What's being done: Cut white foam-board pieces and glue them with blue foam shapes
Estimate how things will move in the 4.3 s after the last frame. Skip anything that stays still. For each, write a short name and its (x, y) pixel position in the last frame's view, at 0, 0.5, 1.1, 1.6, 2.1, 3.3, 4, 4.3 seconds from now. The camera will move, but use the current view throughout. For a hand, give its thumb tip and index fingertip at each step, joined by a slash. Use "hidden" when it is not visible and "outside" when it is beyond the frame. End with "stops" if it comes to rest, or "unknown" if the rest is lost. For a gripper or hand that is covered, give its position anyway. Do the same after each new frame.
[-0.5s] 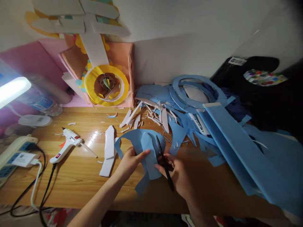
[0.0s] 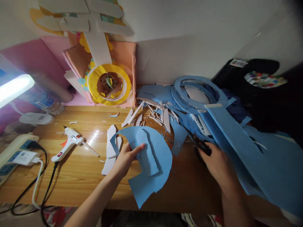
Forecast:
white foam-board strip with blue backing: (147, 152) (149, 155) (143, 145) (144, 144) (154, 142) (136, 156) (131, 152) (129, 157)
rounded blue foam sheet with cutout: (149, 165) (148, 165) (136, 146) (136, 142) (156, 148) stops
left hand: (146, 144)/(146, 145) (150, 147)/(148, 146) (144, 143)/(141, 143) (147, 144)/(142, 144) (150, 152)/(150, 158) (138, 156)/(139, 154) (132, 157)/(132, 151) (121, 159)/(119, 149)
right hand: (196, 147)/(198, 146) (168, 153)/(166, 149) (150, 165)/(155, 152) (151, 161)/(158, 151) (160, 158)/(167, 153) (158, 171)/(161, 155) (159, 162)/(157, 157) (158, 164)/(153, 162)

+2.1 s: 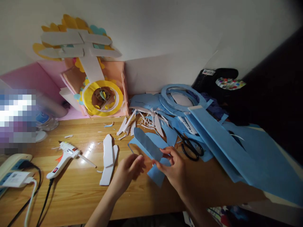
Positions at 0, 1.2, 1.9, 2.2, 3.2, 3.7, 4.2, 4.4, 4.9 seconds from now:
white foam-board strip with blue backing: (148, 144) (133, 159) (129, 157) (128, 161) stops
white hot glue gun: (68, 153) (68, 153) (68, 153) (68, 153) (145, 163) (149, 172) (137, 171) (137, 171) (145, 173)
left hand: (144, 154)/(145, 160) (134, 159)/(136, 158) (129, 162)/(129, 156) (119, 165)/(116, 156) (139, 191)/(135, 186) (121, 184)/(112, 174) (106, 190)/(109, 185) (103, 192)/(109, 187) (102, 194)/(109, 190)
right hand: (154, 159)/(160, 153) (154, 171)/(155, 157) (154, 163)/(153, 159) (153, 164)/(149, 163) (133, 174)/(131, 173) (146, 182)/(149, 189) (135, 180)/(140, 188) (134, 180)/(138, 189) (142, 183)/(140, 182)

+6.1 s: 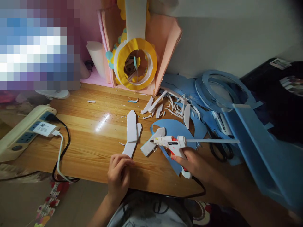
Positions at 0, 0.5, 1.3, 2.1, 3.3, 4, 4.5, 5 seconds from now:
white hot glue gun: (175, 146) (180, 148) (180, 136) (190, 137) (189, 134) (194, 134) (197, 138) (140, 147)
right hand: (170, 153)/(166, 154) (179, 156)/(173, 158) (178, 144)/(183, 151) (185, 144)/(187, 150) (186, 140)/(191, 149) (186, 141)/(192, 149) (189, 145)/(192, 152) (127, 171)/(130, 162)

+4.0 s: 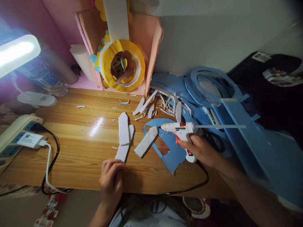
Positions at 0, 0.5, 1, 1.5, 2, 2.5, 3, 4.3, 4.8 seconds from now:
white foam-board strip with blue backing: (146, 142) (146, 142) (146, 142) (146, 142) (146, 142) (148, 141) (149, 142) (225, 155) (195, 135)
white hot glue gun: (183, 132) (186, 136) (129, 148) (80, 123) (76, 116) stops
left hand: (119, 166)/(127, 169) (120, 170)/(128, 173) (119, 186)/(116, 175) (74, 149)/(72, 144) (84, 132)/(74, 126) (142, 154)/(138, 142) (141, 155)/(139, 142) (151, 128)/(149, 121) (146, 134)/(146, 134)
right hand: (177, 140)/(184, 147) (179, 144)/(183, 150) (113, 178)/(120, 167) (119, 205)/(115, 173) (161, 186)/(152, 191) (181, 173)/(174, 185) (178, 164)/(170, 172) (225, 160)/(220, 144) (200, 144)/(197, 133)

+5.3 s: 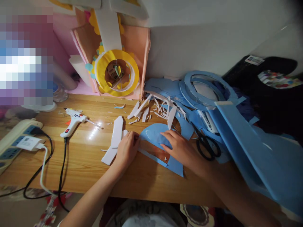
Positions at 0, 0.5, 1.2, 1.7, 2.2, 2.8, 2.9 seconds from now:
white foam-board strip with blue backing: (158, 139) (158, 138) (157, 137) (166, 140) stops
left hand: (138, 139)/(139, 139) (138, 139)/(139, 139) (138, 139)/(139, 138) (156, 151)/(160, 141) stops
right hand: (163, 143)/(159, 134) (161, 142)/(157, 134) (160, 143)/(156, 135) (178, 145)/(171, 138) (175, 148)/(168, 142) (172, 151)/(166, 141) (171, 152)/(165, 141)

